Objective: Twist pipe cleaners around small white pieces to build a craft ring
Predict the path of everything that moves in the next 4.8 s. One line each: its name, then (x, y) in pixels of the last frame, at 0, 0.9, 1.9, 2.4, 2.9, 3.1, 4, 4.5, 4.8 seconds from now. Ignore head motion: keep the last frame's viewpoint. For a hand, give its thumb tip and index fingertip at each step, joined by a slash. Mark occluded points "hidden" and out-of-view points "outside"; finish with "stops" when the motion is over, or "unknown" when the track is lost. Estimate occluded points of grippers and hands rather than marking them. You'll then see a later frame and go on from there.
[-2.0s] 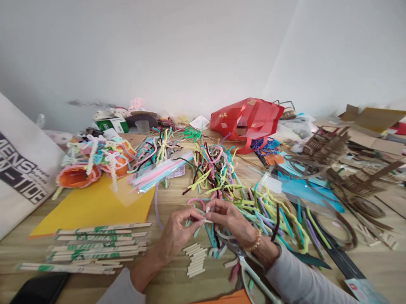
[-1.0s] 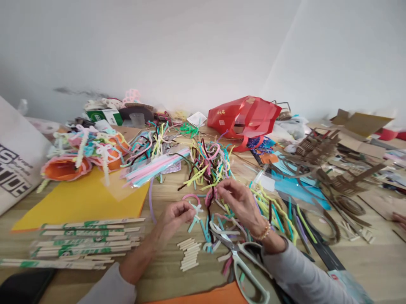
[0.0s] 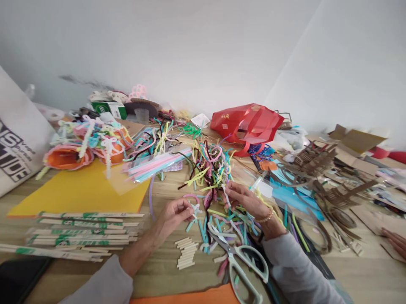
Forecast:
small stick wrapped in white pipe cleaner: (196, 208) (196, 208) (196, 210) (195, 208) (190, 201) (189, 201) (193, 204) (199, 215) (199, 215)
short white pipe cleaner piece: hidden hidden (206, 211) (218, 203) (221, 201) (221, 203) (216, 201) (202, 212) (201, 212)
left hand: (198, 210)/(193, 214) (199, 209)/(194, 213) (196, 211)/(195, 216) (194, 209)/(193, 214) (190, 202)/(189, 205) (189, 200)/(188, 203) (192, 206)/(192, 208) (198, 213)/(200, 218) (200, 215)/(200, 220)
right hand: (226, 191)/(226, 196) (229, 221)/(233, 223) (205, 215)/(209, 217) (220, 204)/(224, 212) (225, 202)/(225, 206) (225, 205)/(224, 209) (218, 208)/(218, 212) (202, 221)/(202, 226) (201, 221)/(200, 226)

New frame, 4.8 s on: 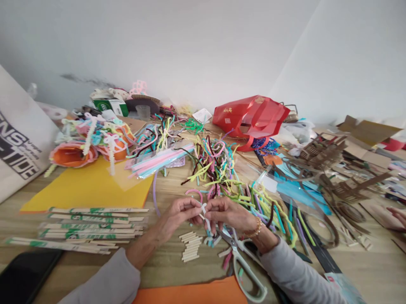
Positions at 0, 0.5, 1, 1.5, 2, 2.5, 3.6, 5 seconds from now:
left hand: (203, 210)/(203, 215) (202, 212)/(202, 211) (204, 209)/(202, 215) (205, 209)/(201, 217) (204, 214)/(197, 221) (204, 209)/(200, 217) (202, 213)/(207, 211) (199, 210)/(202, 210)

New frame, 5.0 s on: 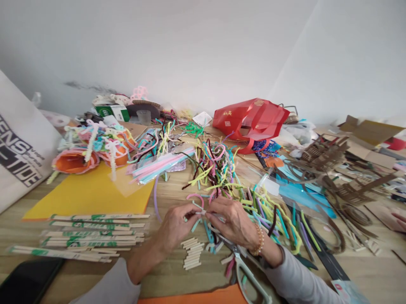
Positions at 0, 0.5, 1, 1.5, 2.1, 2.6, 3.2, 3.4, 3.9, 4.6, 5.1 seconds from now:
small stick wrapped in white pipe cleaner: (202, 213) (201, 213) (200, 214) (202, 218) (202, 223) (204, 221) (206, 212) stops
left hand: (201, 215)/(203, 215) (202, 210)/(201, 213) (201, 211)/(199, 216) (202, 219)/(200, 221) (203, 227)/(198, 230) (208, 227)/(204, 235) (200, 217)/(205, 218) (198, 218)/(205, 217) (198, 218)/(204, 217) (204, 213)/(203, 220) (206, 214)/(204, 222)
right hand: (208, 216)/(209, 220) (208, 218)/(206, 224) (208, 215)/(207, 221) (209, 219)/(207, 225) (207, 222)/(208, 229) (208, 223)/(208, 227) (211, 203)/(212, 219) (208, 205)/(206, 221) (204, 212)/(206, 217) (205, 215)/(208, 221) (205, 216)/(206, 220)

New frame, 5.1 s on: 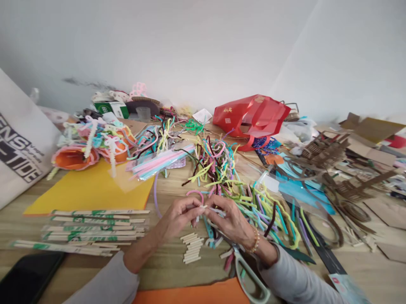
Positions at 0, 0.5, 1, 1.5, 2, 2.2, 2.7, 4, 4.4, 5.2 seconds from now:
small stick wrapped in white pipe cleaner: (203, 209) (207, 217) (204, 210) (204, 210) (202, 214) (202, 212) (207, 220) (204, 208) (203, 207) (200, 204)
left hand: (205, 209)/(204, 217) (207, 220)/(204, 228) (201, 213)/(205, 213) (205, 209)/(203, 217) (205, 213)/(203, 220) (203, 213)/(201, 217) (208, 219)/(205, 225) (204, 208)/(203, 212) (203, 204)/(201, 211) (203, 206)/(202, 204)

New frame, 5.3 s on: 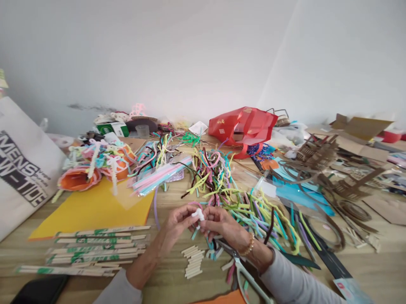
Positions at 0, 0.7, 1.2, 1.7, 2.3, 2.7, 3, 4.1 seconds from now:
short pale pink pipe cleaner piece: hidden hidden hidden hidden hidden (224, 201) (220, 206) (208, 216)
left hand: (201, 217)/(201, 215) (197, 219)/(194, 222) (196, 222)/(196, 224) (194, 218)/(193, 222) (186, 243)/(185, 248) (188, 243)/(187, 248) (186, 245)/(185, 249) (204, 224)/(202, 229)
right hand: (199, 225)/(202, 223) (215, 198)/(212, 209) (223, 221)/(225, 222) (224, 224)/(227, 227) (225, 219)/(225, 221) (228, 205)/(229, 207) (225, 211)/(226, 213) (210, 220)/(213, 224)

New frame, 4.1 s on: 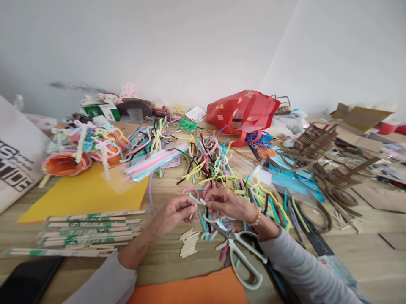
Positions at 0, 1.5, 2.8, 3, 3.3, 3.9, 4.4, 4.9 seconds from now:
short pale pink pipe cleaner piece: (203, 202) (199, 192) hidden hidden hidden hidden hidden hidden
short wooden stick: (194, 199) (192, 198) (183, 197) (184, 197) (191, 198) (178, 190) (194, 201) (187, 198)
short white pipe cleaner piece: hidden hidden hidden hidden hidden (219, 185) (197, 196) (193, 201)
left hand: (199, 209)/(196, 213) (192, 201)/(191, 203) (185, 194)/(184, 203) (187, 195)/(185, 204) (190, 202)/(191, 201) (181, 190)/(182, 180) (198, 208)/(195, 204) (190, 198)/(190, 202)
right hand: (205, 206)/(207, 209) (202, 198)/(204, 203) (221, 204)/(222, 205) (221, 203)/(222, 206) (214, 221)/(216, 223) (226, 188)/(228, 195) (201, 197)/(204, 205) (199, 206)/(196, 202)

